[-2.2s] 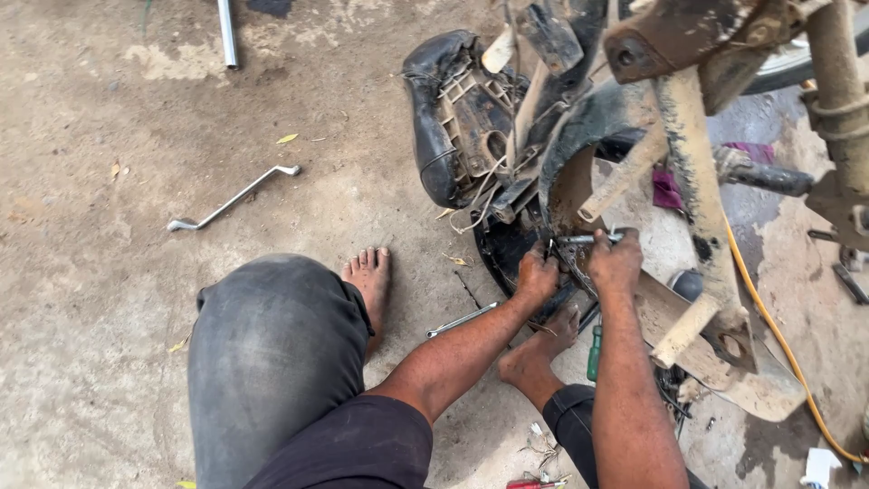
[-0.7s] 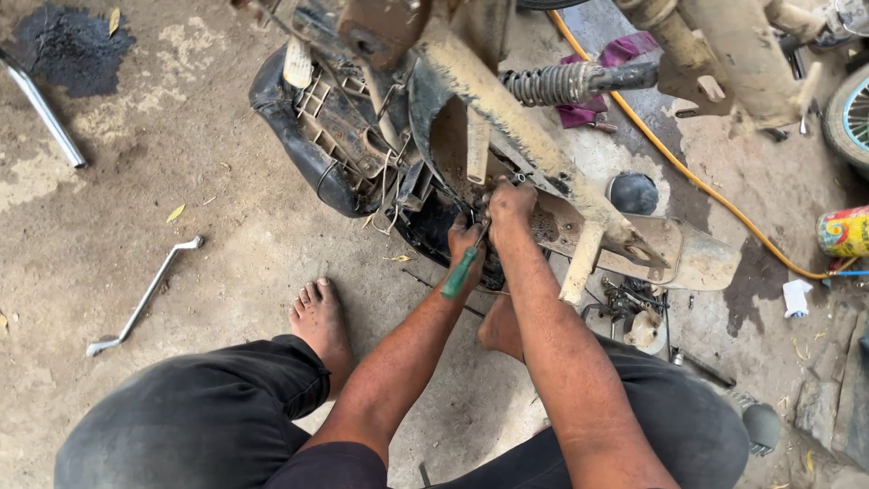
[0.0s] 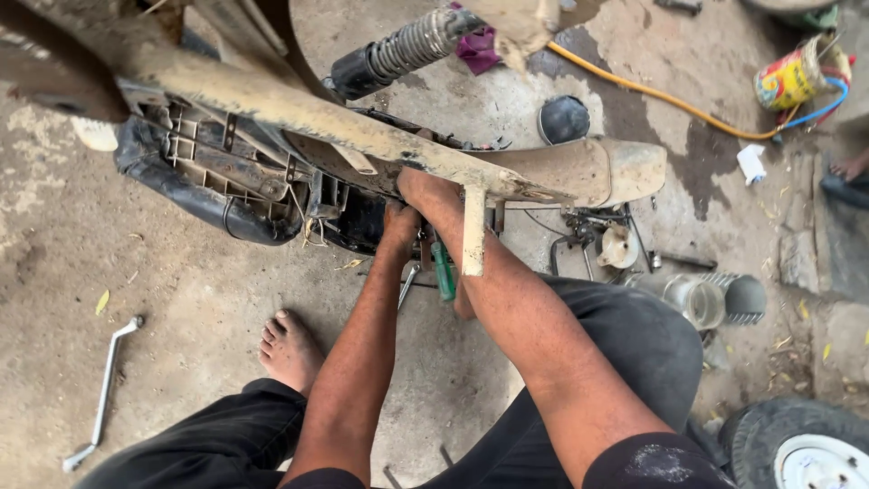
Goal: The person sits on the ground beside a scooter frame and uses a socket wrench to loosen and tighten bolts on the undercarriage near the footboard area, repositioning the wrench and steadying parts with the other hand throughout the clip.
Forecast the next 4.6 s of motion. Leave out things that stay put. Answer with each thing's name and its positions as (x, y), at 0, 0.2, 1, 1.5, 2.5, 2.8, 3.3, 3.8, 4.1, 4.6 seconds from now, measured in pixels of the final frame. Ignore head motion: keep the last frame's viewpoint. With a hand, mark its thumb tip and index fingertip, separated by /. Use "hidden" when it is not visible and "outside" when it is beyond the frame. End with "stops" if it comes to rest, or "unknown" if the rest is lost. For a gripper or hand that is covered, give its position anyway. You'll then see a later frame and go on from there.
silver socket wrench: hidden hidden hidden (412, 180) (424, 171) (434, 168) (430, 174) (416, 187) (418, 185) (428, 176)
green-handled screwdriver: (439, 253) (442, 265) hidden hidden (503, 237) (471, 232) (468, 240) (474, 263) (485, 272) (492, 263)
left hand: (422, 201)/(424, 201) (428, 198)/(422, 200) (423, 202)/(412, 207) (410, 198)/(403, 188) (385, 199)/(384, 194) (414, 201)/(407, 195) (433, 201)/(421, 195) (438, 207)/(412, 201) (444, 209)/(412, 211) (429, 203)/(430, 207)
right hand: (414, 157)/(425, 137) (406, 169)/(423, 144) (409, 171)/(415, 149) (410, 173)/(432, 157) (432, 162)/(442, 142) (450, 152)/(453, 146) (438, 155)/(449, 141) (427, 167)/(437, 168) (420, 168)/(443, 174) (427, 155)/(457, 151)

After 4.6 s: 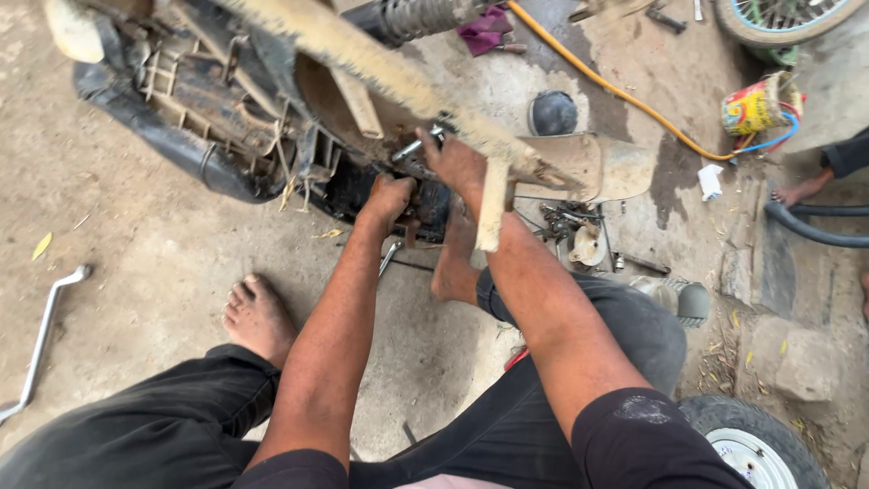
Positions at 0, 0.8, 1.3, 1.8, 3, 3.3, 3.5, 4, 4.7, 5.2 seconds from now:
green-handled screwdriver: (473, 239) (485, 225) (463, 216) (459, 219) (464, 224) (462, 234) (478, 231) (479, 230) (481, 227) (463, 212)
left hand: (416, 173)/(415, 178) (407, 172)/(392, 158) (397, 175)/(396, 164) (417, 182)/(398, 166) (419, 174)/(392, 155) (423, 169)/(405, 153) (425, 171)/(401, 162) (411, 173)/(394, 164) (407, 169)/(402, 159) (416, 173)/(386, 156)
right hand: (419, 122)/(448, 122) (423, 122)/(438, 114) (443, 119)/(458, 104) (444, 120)/(456, 100) (427, 127)/(440, 118) (416, 133)/(455, 129) (414, 134)/(456, 119) (424, 128)/(451, 110) (426, 127)/(440, 114) (444, 122)/(446, 124)

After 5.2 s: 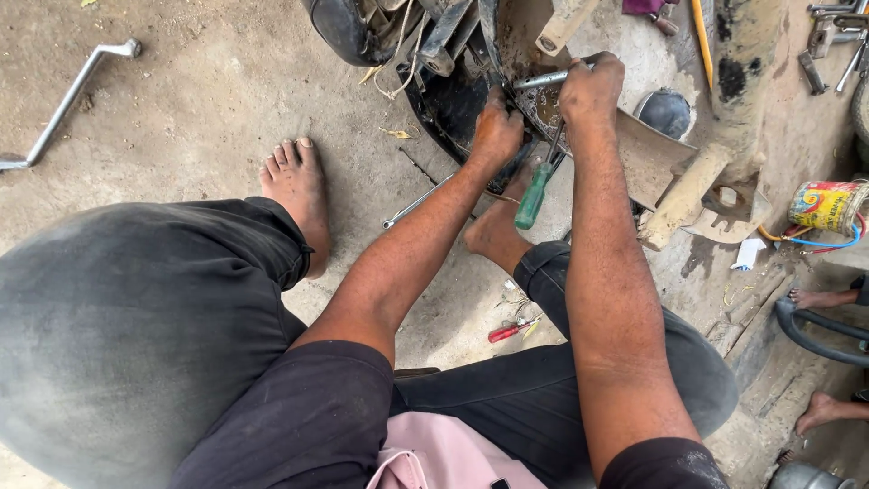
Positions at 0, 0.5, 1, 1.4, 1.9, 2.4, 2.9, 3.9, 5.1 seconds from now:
silver socket wrench: (550, 77) (549, 76) (532, 83) (552, 79) (550, 70) stops
green-handled screwdriver: (543, 173) (544, 186) (509, 195) (536, 200) (571, 193) (559, 191) (560, 191) (554, 191) (535, 179)
left hand: (518, 108)/(495, 75) (521, 124)/(502, 90) (521, 110)/(511, 82) (548, 102)/(525, 83) (534, 112)/(508, 97) (519, 98)/(503, 93) (517, 100)/(499, 87) (511, 96)/(502, 88) (505, 100)/(491, 75)
right hand: (579, 67)/(579, 71) (574, 57)/(590, 54) (551, 70)/(598, 73) (535, 77)/(576, 70) (545, 69)/(600, 40) (553, 66)/(606, 61) (553, 67)/(603, 65) (552, 65)/(594, 66) (568, 61)/(576, 67)

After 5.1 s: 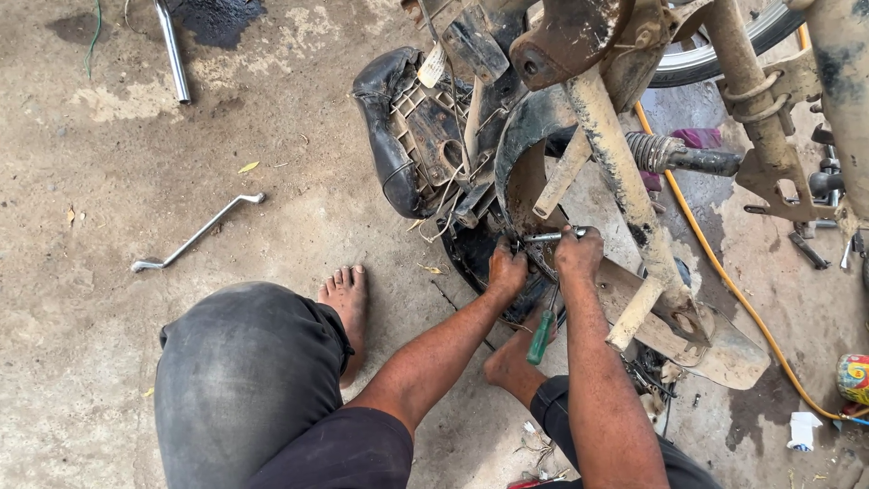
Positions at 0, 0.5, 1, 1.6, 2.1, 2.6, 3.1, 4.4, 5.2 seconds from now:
green-handled screwdriver: (547, 321) (527, 317) (538, 323) (530, 318) (527, 324) (550, 338) (552, 337) (556, 334) (550, 330)

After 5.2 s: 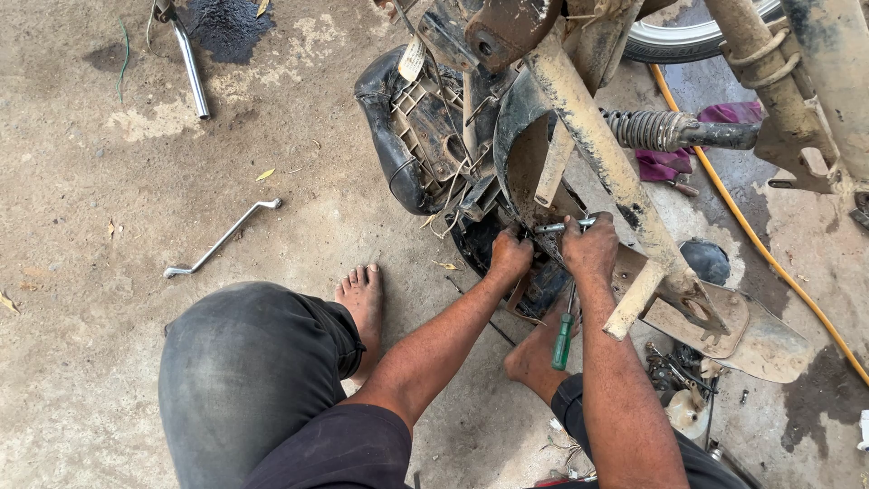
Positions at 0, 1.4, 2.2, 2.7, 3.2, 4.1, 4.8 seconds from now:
left hand: (525, 243)/(515, 224) (548, 257)/(521, 232) (551, 241)/(522, 232) (551, 243)/(524, 234) (550, 245)/(525, 234) (549, 245)/(524, 234) (553, 238)/(530, 232)

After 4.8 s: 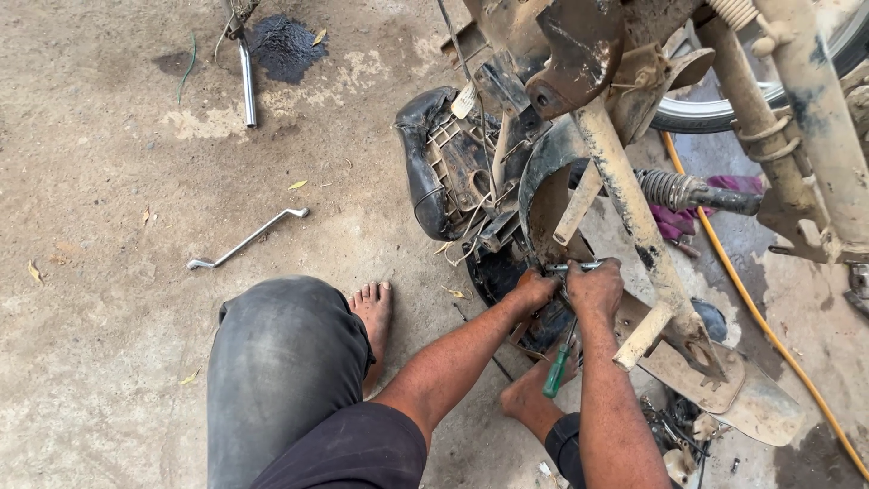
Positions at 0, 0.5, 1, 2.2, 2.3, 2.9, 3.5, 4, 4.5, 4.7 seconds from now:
green-handled screwdriver: (562, 355) (565, 356) (566, 356) (581, 375) (577, 375) hidden hidden hidden (573, 364) (584, 364)
left hand: (561, 279)/(539, 272) (563, 278)/(541, 273) (562, 277)/(535, 271) (555, 278)/(534, 277) (555, 276)/(533, 275) (561, 280)/(551, 282) (558, 279)/(542, 280) (557, 283)/(555, 281) (546, 286)/(532, 263) (544, 286)/(539, 265)
right hand: (571, 264)/(604, 269) (572, 264)/(605, 269) (572, 264)/(603, 269) (566, 272)/(609, 268) (568, 270)/(611, 264) (587, 254)/(606, 263) (575, 261)/(600, 282) (580, 257)/(608, 259) stops

